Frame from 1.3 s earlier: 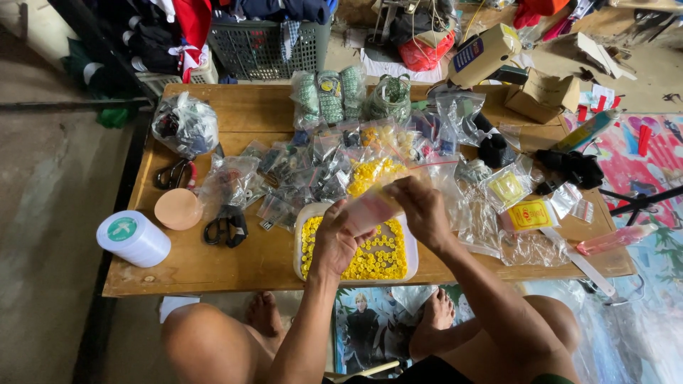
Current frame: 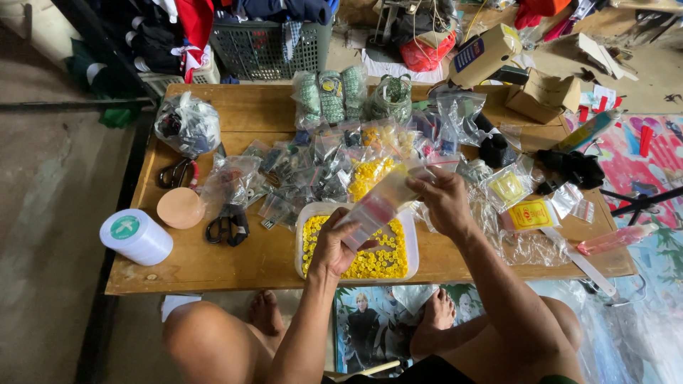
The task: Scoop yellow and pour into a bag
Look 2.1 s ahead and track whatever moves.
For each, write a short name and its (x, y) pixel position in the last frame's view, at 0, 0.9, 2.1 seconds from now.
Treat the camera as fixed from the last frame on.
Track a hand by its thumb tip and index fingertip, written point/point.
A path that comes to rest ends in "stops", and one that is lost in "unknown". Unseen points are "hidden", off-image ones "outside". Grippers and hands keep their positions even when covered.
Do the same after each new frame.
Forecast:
pack of clear zip bags: (382, 203) (391, 201) (444, 167)
left hand: (361, 220)/(355, 214) (366, 225)/(363, 208) (400, 187)/(392, 177)
right hand: (400, 178)/(405, 180) (423, 172)/(430, 177) (449, 149)/(454, 153)

